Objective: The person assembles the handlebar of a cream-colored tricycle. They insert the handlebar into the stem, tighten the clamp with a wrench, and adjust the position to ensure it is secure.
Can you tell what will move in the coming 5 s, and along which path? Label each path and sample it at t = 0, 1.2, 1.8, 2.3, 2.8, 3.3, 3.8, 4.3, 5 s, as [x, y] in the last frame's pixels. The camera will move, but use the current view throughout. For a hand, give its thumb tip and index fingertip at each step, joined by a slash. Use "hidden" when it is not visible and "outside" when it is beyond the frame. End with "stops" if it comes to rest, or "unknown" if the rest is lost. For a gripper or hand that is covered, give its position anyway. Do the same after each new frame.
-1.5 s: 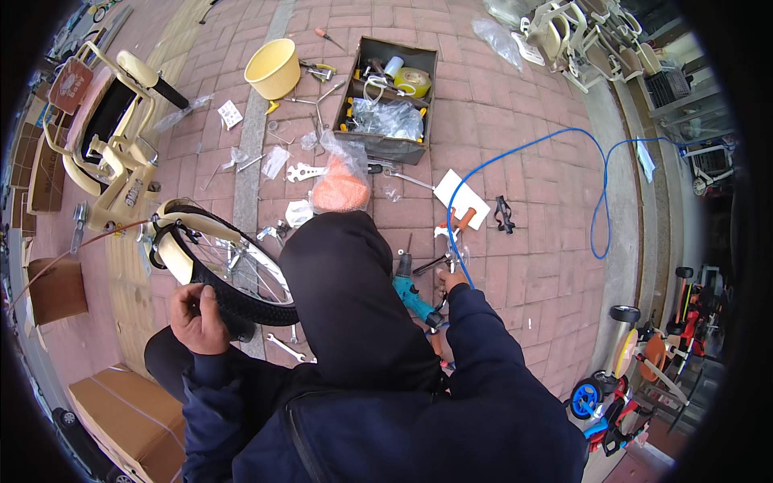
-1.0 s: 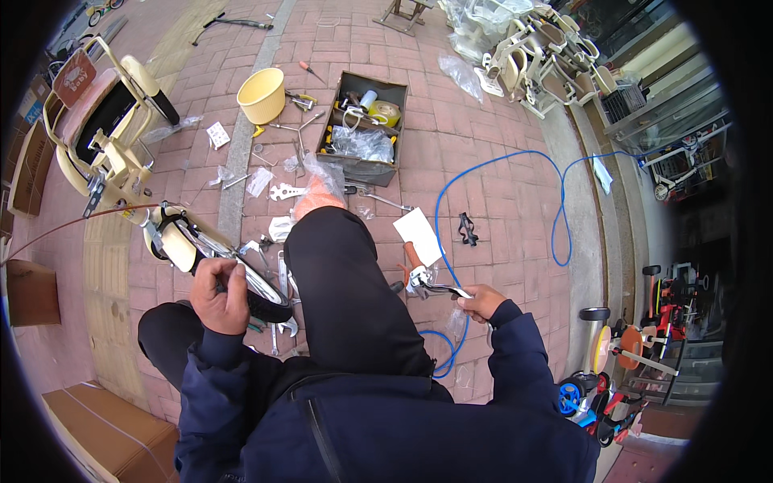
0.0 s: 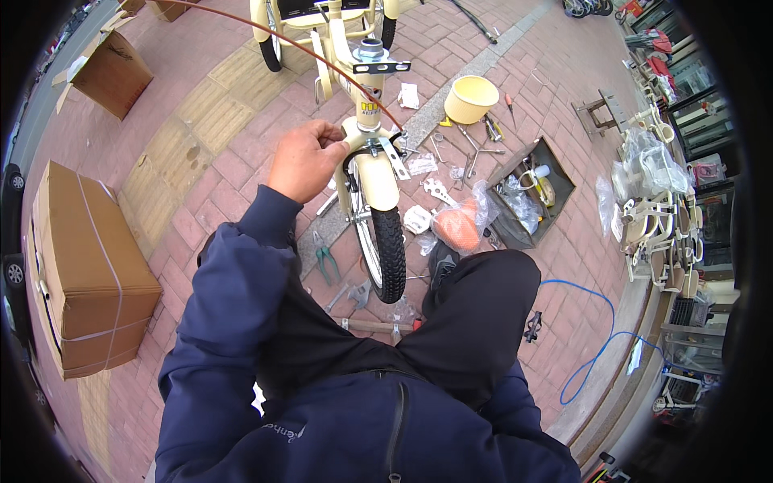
large adjustable wrench: hidden hidden [565, 192] [551, 221] [505, 116] [464, 98] [456, 97] [457, 116] [465, 127]
cream-colored tricycle: [342, 54] [342, 54] [344, 56] [341, 54] [333, 51] [317, 41] [325, 45] [331, 60] [331, 62]
left hand: [340, 143]/[336, 136] [372, 162]/[365, 149] [389, 162]/[376, 143] [370, 114]/[379, 72] [405, 125]/[384, 78] [425, 134]/[370, 85] [447, 150]/[367, 87] [441, 157]/[387, 96] [448, 164]/[393, 98]
right hand: [501, 319]/[501, 323] [413, 282]/[421, 277] [548, 243]/[546, 247] [563, 186]/[538, 207] [475, 96]/[488, 127] [427, 89]/[460, 112] [421, 94]/[452, 115] [422, 99]/[452, 126] [425, 104]/[447, 129]

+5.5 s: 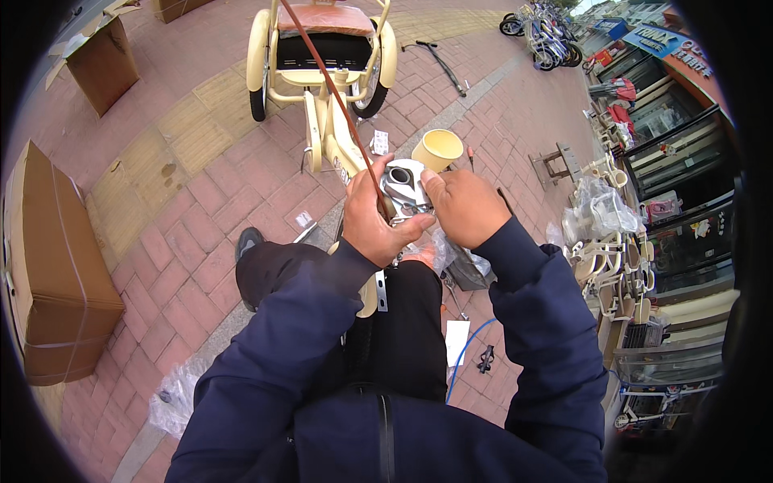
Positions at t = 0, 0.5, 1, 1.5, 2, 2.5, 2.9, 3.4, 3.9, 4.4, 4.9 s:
large adjustable wrench: [441, 203] [448, 173] [434, 163] [443, 173] [453, 197] [426, 158] [420, 157] [422, 163] [442, 183] [444, 173] [415, 150]
cream-colored tricycle: [341, 130] [333, 122] [336, 121] [337, 122] [337, 125] [339, 118] [342, 115] [346, 115] [350, 125] [345, 125] [346, 115]
left hand: [428, 221]/[387, 160] [423, 222]/[383, 158] [424, 225]/[373, 158] [423, 232]/[381, 165] [424, 230]/[382, 165] [426, 230]/[375, 159] [427, 234]/[369, 156] [424, 244]/[368, 167] [428, 238]/[374, 166] [417, 224]/[377, 161] [414, 232]/[365, 157]
right hand: [427, 177]/[437, 200] [418, 152]/[431, 174] [402, 150]/[426, 170] [412, 152]/[432, 175] [435, 162]/[447, 193] [401, 148]/[424, 161] [392, 151]/[414, 161] [392, 163]/[415, 179] [412, 166]/[435, 195] [418, 156]/[430, 176] [387, 153]/[411, 162]

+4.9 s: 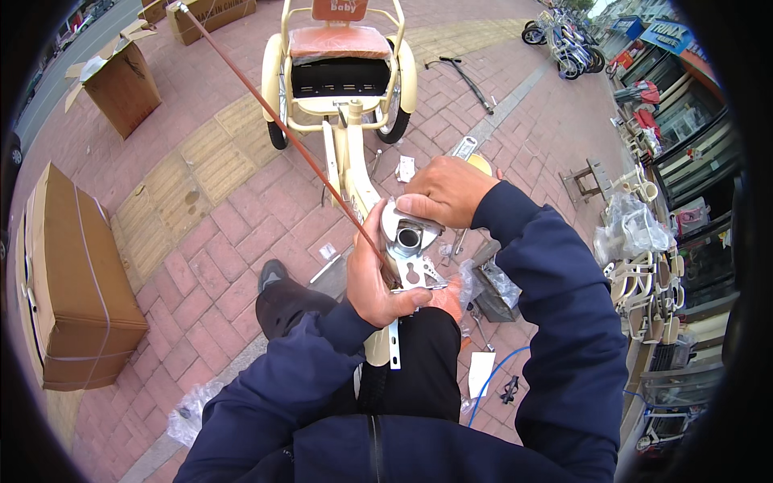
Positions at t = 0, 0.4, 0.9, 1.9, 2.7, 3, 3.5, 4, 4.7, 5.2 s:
large adjustable wrench: [432, 193] [454, 215] [431, 192] [464, 252] [465, 214] [474, 230] [469, 225] [471, 243] [491, 229] hidden
cream-colored tricycle: [353, 163] [358, 162] [353, 162] [353, 171] [343, 192] [345, 184] [344, 185] [340, 171] [345, 199] [403, 233]
left hand: [426, 293]/[379, 202] [422, 291]/[378, 202] [425, 294]/[380, 201] [429, 290]/[385, 210] [428, 278]/[392, 205] [428, 283]/[391, 209] [429, 285]/[391, 208] [432, 290]/[396, 218] [429, 269]/[404, 210] [421, 242]/[399, 206]
right hand: [402, 200]/[429, 204] [418, 207]/[447, 221] [401, 202]/[432, 201] [457, 279]/[484, 258] [452, 204]/[472, 215] [462, 221]/[480, 233] [456, 210]/[475, 226] [467, 222]/[485, 245] [506, 225]/[502, 262] [451, 381]/[454, 385]

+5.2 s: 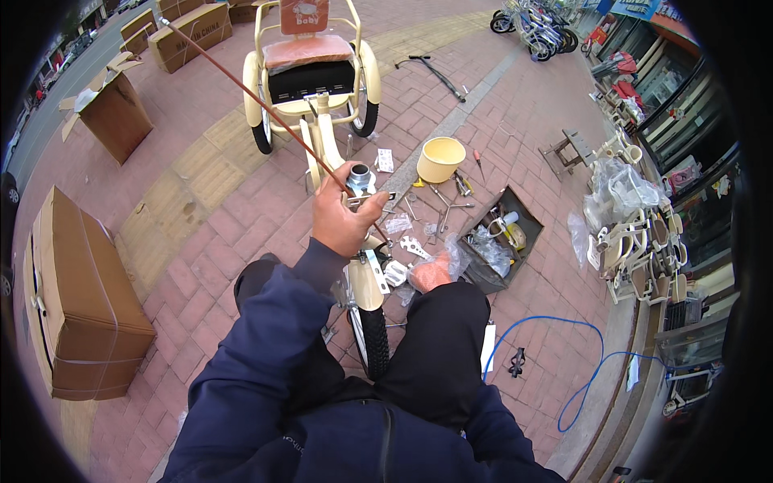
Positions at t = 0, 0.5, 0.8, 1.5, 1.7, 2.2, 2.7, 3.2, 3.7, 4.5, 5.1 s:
chrome handlebar with orange grips: hidden hidden [426, 336] [430, 347] [456, 360] [547, 288] [497, 162] [413, 182] [402, 202] [481, 249] [492, 268]
cream-colored tricycle: [327, 147] [332, 140] [330, 146] [331, 138] [330, 127] [321, 123] stops
left hand: [382, 197]/[360, 170] [316, 178]/[334, 151] [296, 153]/[311, 137] [327, 163]/[313, 145] [337, 168]/[319, 144] [350, 177]/[332, 144] [329, 178]/[317, 163] [352, 204]/[372, 204] [383, 244]/[382, 223] [462, 288]/[448, 248] [506, 298]/[493, 291]
right hand: [454, 360]/[458, 364] [397, 389]/[403, 390] [391, 395]/[399, 396] [403, 368]/[410, 373] [446, 369]/[447, 378] [538, 301]/[539, 310] [517, 194]/[510, 193] [437, 216]/[447, 196] [408, 248]/[440, 180] [492, 288]/[523, 284] [536, 242]/[547, 198]

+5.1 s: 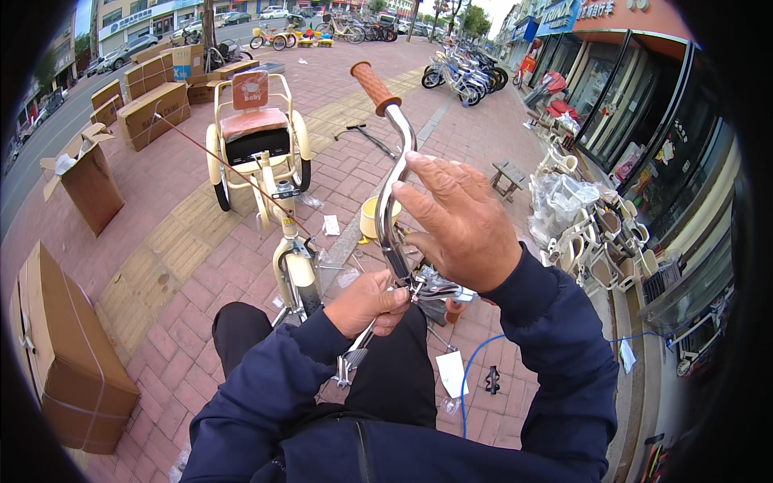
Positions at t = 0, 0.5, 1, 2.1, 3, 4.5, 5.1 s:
chrome handlebar with orange grips: [405, 275] [370, 279] [356, 275] [349, 266] [358, 284] [360, 278] [354, 244]
left hand: [410, 288]/[408, 291] [358, 279]/[377, 300] [339, 280]/[372, 267] [338, 272]/[360, 294] [367, 316]/[357, 320] [370, 307]/[369, 310] [353, 280]/[348, 288]
right hand: [417, 237]/[407, 199] [388, 307]/[383, 273] [391, 292]/[387, 281] [345, 281]/[349, 252] [354, 258]/[368, 263] [355, 250]/[363, 254] [316, 413]/[322, 406]

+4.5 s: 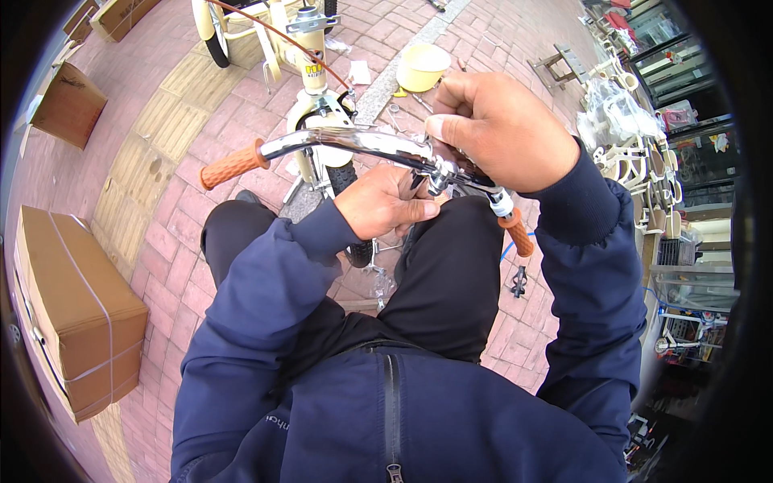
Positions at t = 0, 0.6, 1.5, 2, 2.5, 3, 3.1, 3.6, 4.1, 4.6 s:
chrome handlebar with orange grips: [435, 165] [429, 112] [264, 222] [291, 209] [331, 128] [297, 204] [329, 222] [376, 252] [390, 268] [387, 266]
small open-end wrench: hidden hidden hidden hidden hidden [457, 215] [454, 225] [452, 238] [420, 247] [421, 260]
left hand: [440, 207]/[434, 208] [426, 169]/[412, 178] [328, 230]/[327, 233] [337, 223]/[335, 216] [356, 162]/[350, 167] [349, 241]/[347, 243] [371, 251]/[364, 256] [392, 265]/[391, 254] [395, 267]/[402, 256] [395, 263]/[400, 255]
right hand: [442, 125]/[452, 134] [352, 339]/[358, 327] [288, 295]/[288, 294] [284, 285]/[285, 283] [353, 303]/[355, 288] [435, 259]/[456, 203] [438, 260]/[451, 223] [450, 252]/[446, 227] [427, 254]/[421, 239] [432, 273]/[428, 269]

